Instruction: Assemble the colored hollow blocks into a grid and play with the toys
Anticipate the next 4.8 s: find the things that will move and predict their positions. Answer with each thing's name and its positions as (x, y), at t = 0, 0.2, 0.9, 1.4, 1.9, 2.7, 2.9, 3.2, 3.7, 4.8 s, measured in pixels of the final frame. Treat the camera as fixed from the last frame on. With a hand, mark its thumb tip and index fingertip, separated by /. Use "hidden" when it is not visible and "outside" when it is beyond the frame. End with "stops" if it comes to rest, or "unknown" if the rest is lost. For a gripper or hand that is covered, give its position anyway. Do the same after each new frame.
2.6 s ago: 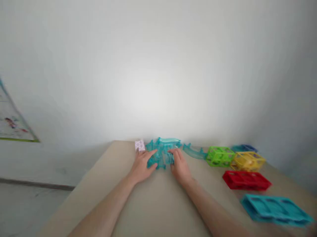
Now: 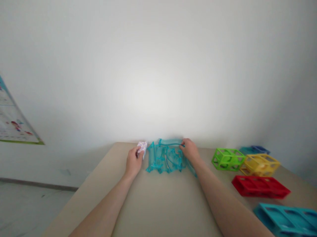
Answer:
small pink patterned box: (142, 148) (143, 148) (143, 148) (142, 148) (142, 148) (144, 148) (144, 148) (145, 148) (146, 148) (151, 149)
curved teal track piece: (191, 168) (191, 168) (191, 168) (191, 168) (191, 168) (199, 160) (197, 158) (193, 155) (193, 154) (197, 152)
curved teal track piece: (171, 143) (171, 141) (165, 148) (172, 153) hidden hidden hidden hidden hidden hidden
left hand: (142, 151)/(141, 148) (143, 151)/(143, 147) (151, 155)/(147, 144) (149, 155)/(145, 144) (166, 171)/(171, 157) (149, 154)/(144, 147) (147, 154)/(144, 147) (142, 154)/(145, 147) (145, 153)/(146, 147) (151, 156)/(150, 147)
right hand: (183, 145)/(181, 145) (181, 144)/(181, 144) (174, 149)/(166, 145) (178, 149)/(173, 146) (173, 151)/(164, 149) (189, 162)/(194, 155) (183, 162)/(189, 154) (184, 159)/(186, 152) (172, 174)/(179, 154) (178, 166)/(183, 152)

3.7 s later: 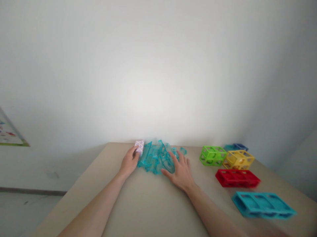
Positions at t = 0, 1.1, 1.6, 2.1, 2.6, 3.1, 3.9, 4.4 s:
pile of translucent teal track pieces: (158, 157) (162, 157) (163, 157) (165, 157) stops
light blue hollow block: (263, 205) (263, 205) (263, 205) (263, 205) (263, 205) (263, 205) (255, 202) (246, 192)
orange hollow block: outside outside outside outside outside outside (293, 227) (277, 213)
left hand: (138, 152)/(139, 146) (143, 155)/(143, 147) (143, 156)/(143, 147) (144, 156)/(143, 147) (144, 156)/(143, 147) (139, 154)/(138, 148) stops
right hand: (163, 170)/(169, 152) (169, 163)/(173, 150) (172, 160)/(175, 150) (188, 148)/(184, 146) (189, 146)/(184, 145) (213, 209)/(217, 184) (241, 205)/(253, 185) (232, 195)/(237, 178)

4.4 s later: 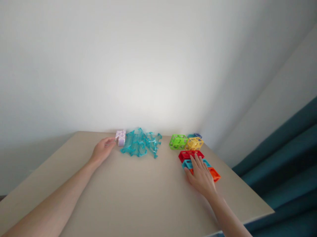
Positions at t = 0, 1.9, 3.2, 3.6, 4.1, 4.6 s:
green hollow block: (178, 142) (178, 142) (180, 182) (118, 201) (96, 200) (87, 200)
yellow hollow block: (194, 144) (191, 146) (184, 160) (132, 164) (114, 161) (110, 164)
red hollow block: (191, 156) (190, 155) (193, 181) (139, 190) (123, 183) (124, 183)
light blue hollow block: (196, 165) (195, 163) (203, 191) (154, 198) (137, 187) (137, 186)
orange hollow block: (210, 174) (202, 173) (216, 196) (167, 190) (151, 192) (151, 191)
left hand: (115, 142)/(116, 139) (113, 141)/(115, 139) (110, 140)/(111, 138) (103, 140)/(105, 140) (106, 146)/(114, 144) (104, 156)/(113, 146)
right hand: (187, 167)/(192, 156) (189, 141)/(185, 141) (190, 167)/(186, 154) (132, 178)/(134, 157) (139, 167)/(136, 158) (136, 170)/(134, 159)

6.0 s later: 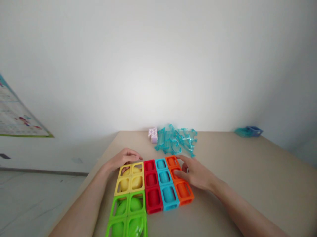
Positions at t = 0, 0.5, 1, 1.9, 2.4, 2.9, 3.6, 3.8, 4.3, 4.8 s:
green hollow block: (128, 216) (145, 228) (143, 228) (145, 234) (145, 232) outside (185, 229) (187, 234) (187, 234) (184, 236)
yellow hollow block: (130, 178) (132, 202) (132, 197) (123, 202) (107, 231) (128, 235) outside outside (145, 228) (143, 231)
red hollow block: (152, 186) (162, 196) (158, 194) (156, 186) (152, 177) (147, 179) (147, 179) (148, 180) (149, 185) (147, 187)
light blue hollow block: (166, 184) (173, 185) (169, 185) (168, 183) (166, 179) (161, 179) (159, 176) (161, 177) (162, 179) (160, 180)
orange hollow block: (180, 180) (182, 174) (176, 174) (176, 172) (177, 178) (172, 179) (171, 174) (172, 170) (174, 171) (173, 173)
left hand: (139, 158)/(141, 161) (148, 178)/(146, 176) (146, 173)/(147, 170) (130, 212)/(123, 184) (117, 224)/(102, 209) outside/(124, 208) (134, 223)/(130, 208) (143, 171)/(149, 173) (167, 160)/(172, 159) (165, 159)/(168, 159)
right hand: (176, 170)/(173, 158) (176, 164)/(174, 160) (169, 179)/(162, 167) (166, 176)/(162, 164) (174, 170)/(165, 163) (168, 174)/(159, 166) (167, 180)/(161, 167) (162, 196)/(153, 182) (156, 222)/(145, 189) (153, 220)/(143, 190)

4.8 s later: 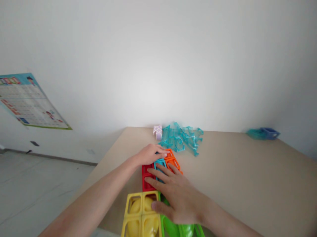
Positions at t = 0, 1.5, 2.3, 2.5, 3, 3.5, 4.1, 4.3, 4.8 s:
green hollow block: (179, 224) (176, 203) (177, 202) (176, 201) (174, 203) (174, 203) (176, 205) stops
yellow hollow block: (143, 214) (147, 185) (148, 180) (148, 180) (148, 182) (148, 181) (143, 195) stops
red hollow block: (149, 178) (163, 159) (163, 158) (163, 157) (166, 158) (166, 159) (157, 165) (158, 164) (156, 163)
light blue hollow block: (161, 173) (175, 159) (176, 158) (175, 158) (178, 161) (175, 166) (169, 168) (169, 167) (166, 165)
orange hollow block: (174, 168) (188, 162) (188, 162) (188, 162) (192, 165) (196, 166) (179, 171) (180, 170) (178, 165)
red, blue and orange three-cube strip: hidden (104, 196) (149, 226) (149, 226) (114, 221) (100, 190) (132, 155) (139, 156) (136, 156)
left hand: (168, 155)/(171, 155) (105, 206)/(117, 190) outside/(169, 226) outside/(168, 224) (121, 226)/(134, 212) (109, 192)/(117, 178) (146, 153)/(145, 155) (155, 153)/(152, 155) (156, 155)/(160, 151)
right hand: (151, 206)/(145, 180) (158, 173)/(160, 159) (157, 174)/(161, 158) (157, 174)/(161, 157) (158, 173)/(164, 162) (167, 166)/(167, 157) (170, 165)/(165, 165) (171, 164)/(166, 164) (171, 159)/(165, 160)

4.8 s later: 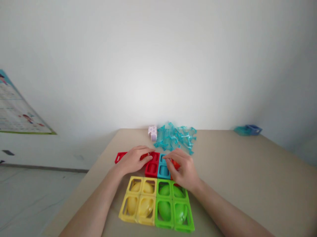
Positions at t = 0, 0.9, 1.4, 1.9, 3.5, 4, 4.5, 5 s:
green hollow block: (173, 205) (175, 199) (188, 213) hidden hidden (165, 208) stops
yellow hollow block: (140, 199) (138, 210) (148, 222) hidden hidden (129, 207) stops
red hollow block: (153, 165) (152, 171) (150, 170) (149, 168) (152, 168) (151, 167) (155, 167) (172, 166)
light blue hollow block: (164, 166) (164, 171) (162, 170) (161, 169) (165, 167) (165, 163) (167, 170) (189, 162)
orange hollow block: (176, 165) (177, 171) (175, 170) (174, 169) (177, 167) (176, 164) (179, 160) (201, 168)
red, blue and orange three-cube strip: (131, 159) (129, 159) (129, 159) (126, 160) (130, 161) (131, 161) (132, 160) (137, 162)
left hand: (152, 156)/(157, 152) (159, 174)/(166, 176) (159, 173)/(165, 172) (143, 155)/(151, 151) (154, 166)/(158, 156) (142, 157)/(154, 150) (140, 155)/(149, 154) (143, 154)/(149, 149)
right hand: (168, 160)/(163, 161) outside/(130, 224) outside unknown

